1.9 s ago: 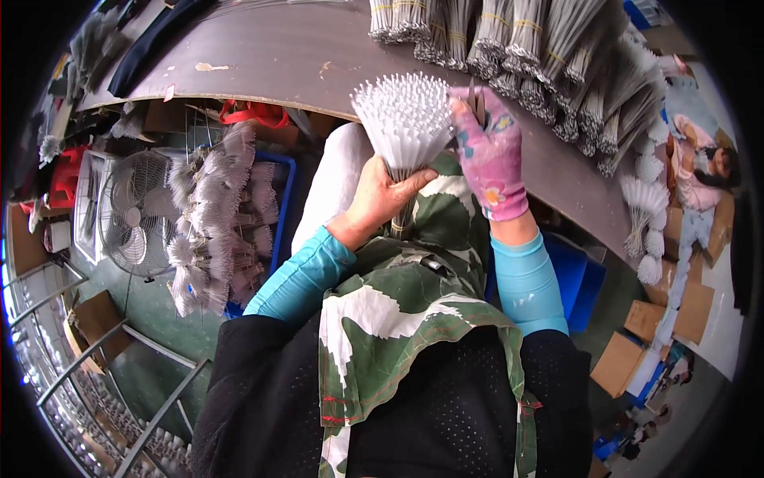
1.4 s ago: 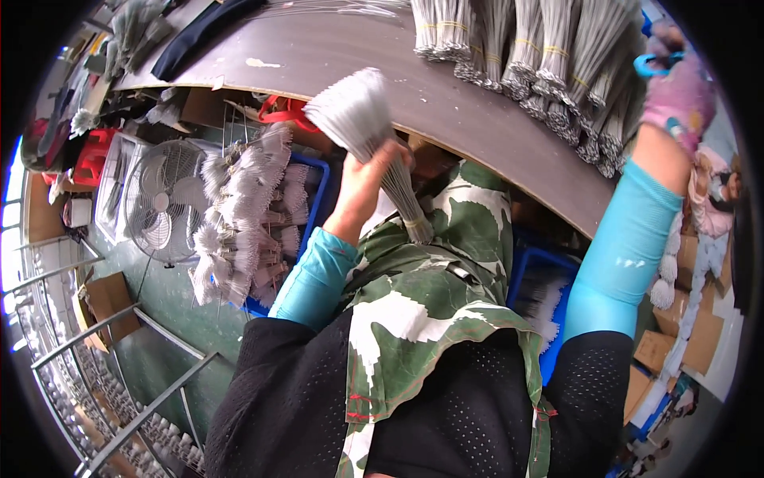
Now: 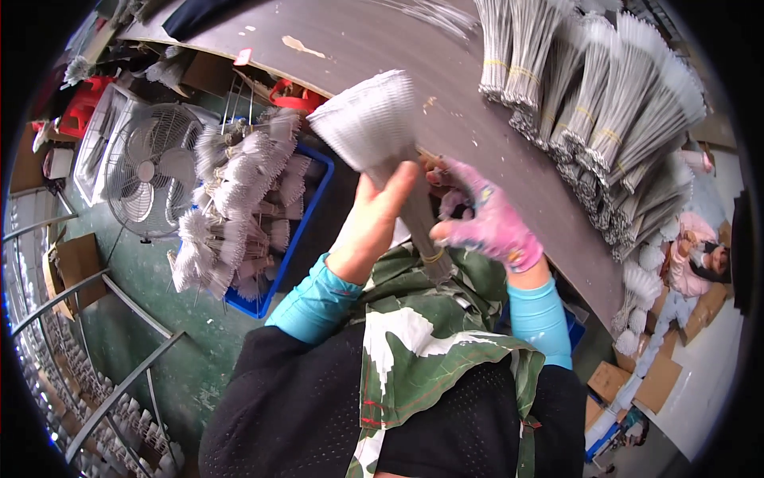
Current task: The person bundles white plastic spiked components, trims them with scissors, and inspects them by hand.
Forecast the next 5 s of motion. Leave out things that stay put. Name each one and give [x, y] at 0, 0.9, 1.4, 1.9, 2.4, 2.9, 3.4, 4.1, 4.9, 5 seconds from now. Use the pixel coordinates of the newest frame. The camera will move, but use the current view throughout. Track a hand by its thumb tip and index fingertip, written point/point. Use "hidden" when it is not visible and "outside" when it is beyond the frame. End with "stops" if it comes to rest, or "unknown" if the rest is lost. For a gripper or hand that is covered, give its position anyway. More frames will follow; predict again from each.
bundle of white-tipped wire brushes: [388, 167] [528, 245] [493, 216] [483, 225] [480, 222] [470, 216] [470, 219] [478, 224] [486, 238] [486, 238]
small blue-handled scissors: [451, 197] hidden hidden hidden [509, 257] [535, 240] [537, 235] [535, 256] hidden hidden
left hand: [406, 165]/[409, 149] [369, 147]/[370, 141] [445, 248]/[457, 203] [466, 256]/[477, 234] [474, 249]/[476, 217] [471, 243]/[483, 208] [469, 250]/[481, 223] [472, 244]/[479, 224] [467, 242]/[471, 215] [467, 242]/[471, 215]
right hand: [436, 224]/[438, 164] [485, 267]/[497, 242] [459, 249]/[472, 224] [460, 261]/[471, 244] [479, 255]/[506, 223] [522, 235]/[524, 227] [518, 228]/[520, 221] [536, 228]/[531, 218] [519, 242]/[536, 262] [518, 245]/[535, 261]

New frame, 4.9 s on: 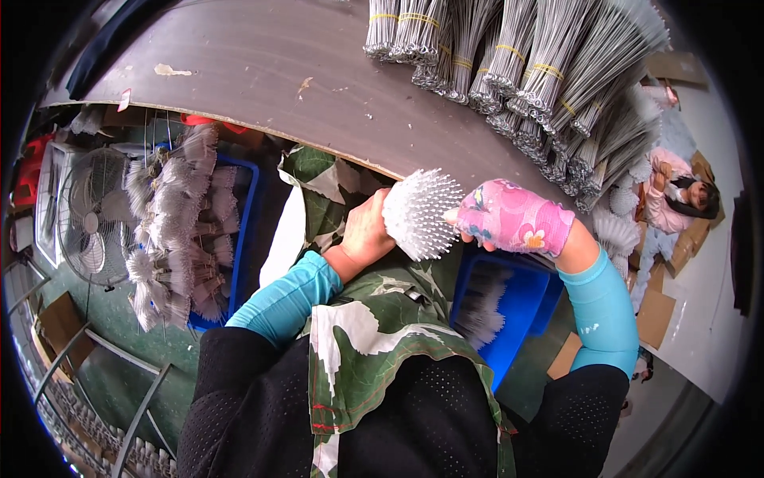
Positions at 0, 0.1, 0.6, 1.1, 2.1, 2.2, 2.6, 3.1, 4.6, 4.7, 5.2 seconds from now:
right hand: [446, 222]/[475, 240] [445, 225]/[475, 237] [451, 218]/[470, 242] [447, 215]/[469, 244] [437, 219]/[470, 241] [436, 218]/[471, 240] [435, 223]/[469, 237] [436, 217]/[476, 237] [446, 224]/[466, 257] stops

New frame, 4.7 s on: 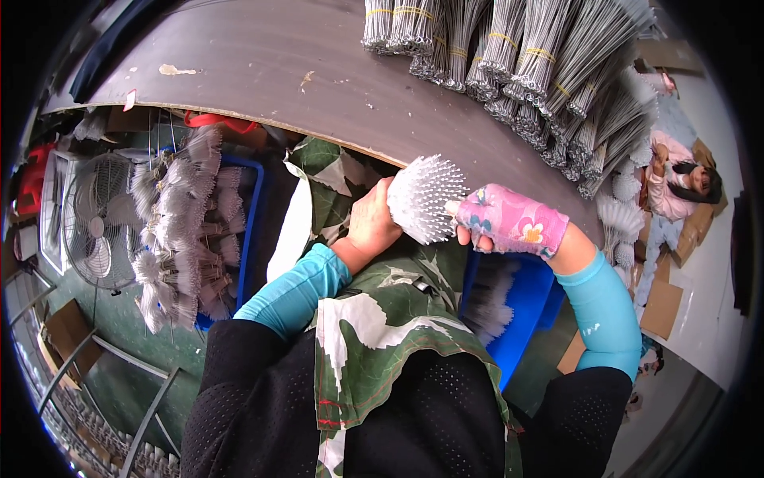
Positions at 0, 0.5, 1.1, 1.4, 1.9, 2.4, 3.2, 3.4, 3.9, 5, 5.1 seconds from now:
right hand: [448, 209]/[469, 241] [449, 212]/[467, 242] [443, 213]/[466, 239] [445, 214]/[465, 241] [448, 222]/[470, 248] [456, 231]/[472, 253] [445, 242]/[465, 245] [439, 241]/[458, 253] [439, 226]/[457, 253] [425, 210]/[461, 225] [430, 205]/[462, 223]

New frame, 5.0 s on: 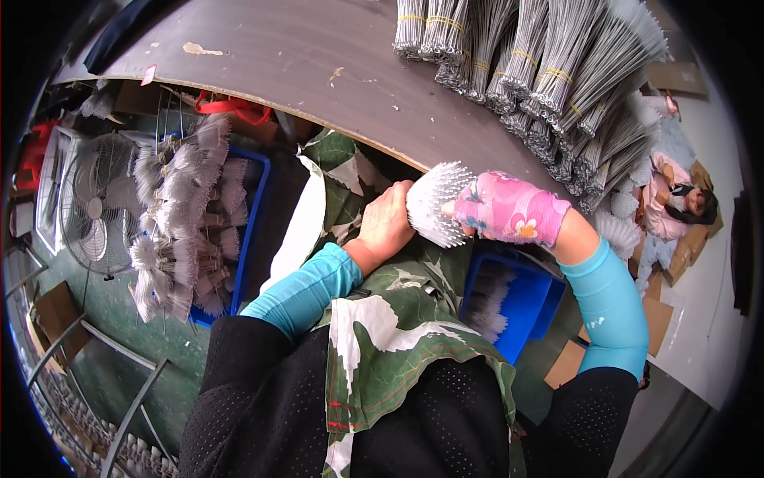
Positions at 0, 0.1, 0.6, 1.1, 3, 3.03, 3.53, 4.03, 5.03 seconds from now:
bundle of white-tipped wire brushes: [436, 206] [437, 205] [434, 206] [445, 214] [438, 187] [440, 186] [433, 182] [460, 195] [460, 195]
small blue-handled scissors: hidden hidden hidden [473, 177] [516, 134] [514, 133] [600, 183] [491, 185] [442, 286]
single white-tipped wire brush: hidden hidden hidden hidden [499, 127] [501, 122] [595, 152] [490, 151] [404, 261]
left hand: [415, 211]/[412, 186] [415, 211]/[411, 186] [419, 220]/[413, 187] [437, 240]/[434, 197] [440, 216]/[434, 195] [439, 216]/[433, 195] [435, 210]/[428, 184] [495, 132]/[497, 116] [420, 239]/[430, 237]
right hand: [442, 213]/[473, 229] [447, 208]/[474, 228] [464, 188]/[473, 193] [470, 190]/[459, 176] [509, 119]/[501, 119] [505, 120]/[497, 120] [639, 166]/[626, 164] [467, 176]/[463, 172] [445, 257]/[422, 276]

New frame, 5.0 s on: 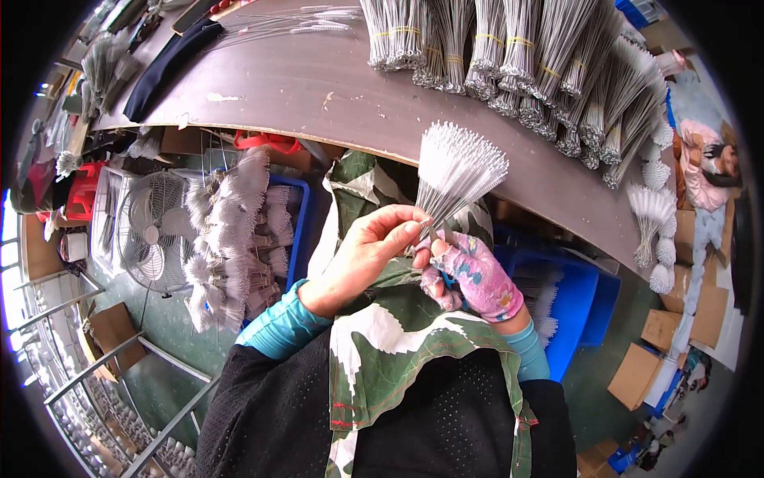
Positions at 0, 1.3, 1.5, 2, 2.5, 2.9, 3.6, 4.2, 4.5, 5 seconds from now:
small blue-handled scissors: [442, 270] [459, 284] [551, 283] [444, 276] [435, 288] [433, 290] [435, 267] [519, 236] [509, 235] [495, 215]
single white-tipped wire brush: [402, 249] [417, 266] [407, 262] [383, 254] [349, 262] [351, 263] [332, 257] [281, 93] hidden hidden
left hand: [415, 227]/[427, 225] [434, 258]/[436, 257] [411, 248]/[417, 250] [413, 248]/[414, 242] [408, 249]/[412, 237] [408, 253]/[411, 243] [397, 244]/[400, 236] [318, 89]/[326, 79] [329, 24]/[336, 6] [422, 231]/[407, 180]
right hand: [440, 240]/[423, 262] [461, 278]/[457, 295] [592, 225]/[568, 241] [442, 251]/[426, 273] [424, 256]/[411, 275] [424, 259]/[411, 275] [426, 234]/[417, 248] [507, 229]/[504, 233] [499, 236]/[497, 241] [476, 208]/[479, 193]

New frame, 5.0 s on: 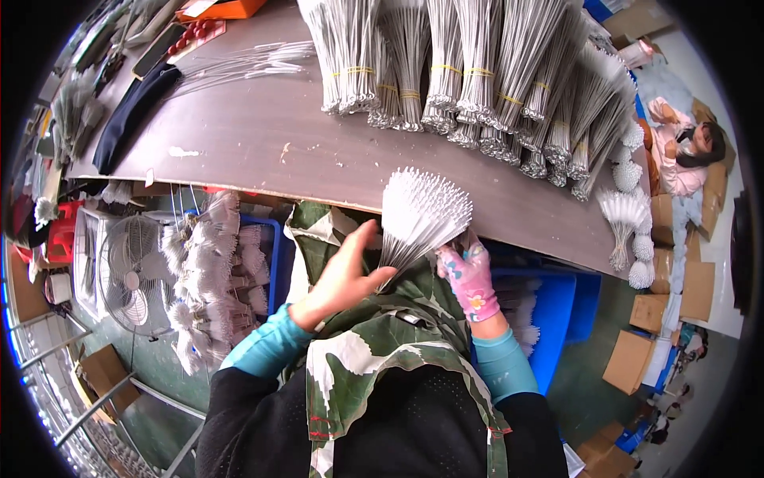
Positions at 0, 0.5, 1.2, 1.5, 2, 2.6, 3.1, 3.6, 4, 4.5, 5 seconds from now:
bundle of white-tipped wire brushes: [418, 225] [381, 226] [383, 235] [377, 236] [369, 234] [368, 232] [374, 230] [380, 231] [382, 233] [388, 233] [391, 235]
small blue-handled scissors: [461, 249] [415, 271] [453, 252] [452, 232] [433, 220] [429, 202] [424, 227] [369, 72] [341, 113] [433, 261] hidden
single white-tipped wire brush: hidden hidden hidden hidden hidden hidden [401, 225] [342, 12] hidden hidden hidden
left hand: [390, 271]/[371, 221] [399, 242]/[396, 217] [397, 244]/[404, 215] [381, 233]/[399, 211] [394, 276]/[399, 237] [391, 276]/[398, 245] [394, 276]/[403, 238] [393, 272]/[403, 235] [390, 276]/[401, 238] [395, 259]/[402, 237] [394, 252]/[399, 235]
right hand: [441, 244]/[443, 228] [398, 272]/[406, 238] [455, 230]/[431, 246] [448, 216]/[432, 224] [412, 223]/[408, 210] [418, 200]/[413, 197] [408, 216]/[406, 211] [359, 11]/[357, 9] [316, 60]/[310, 63] [435, 242]/[428, 263] [420, 247]/[423, 271]

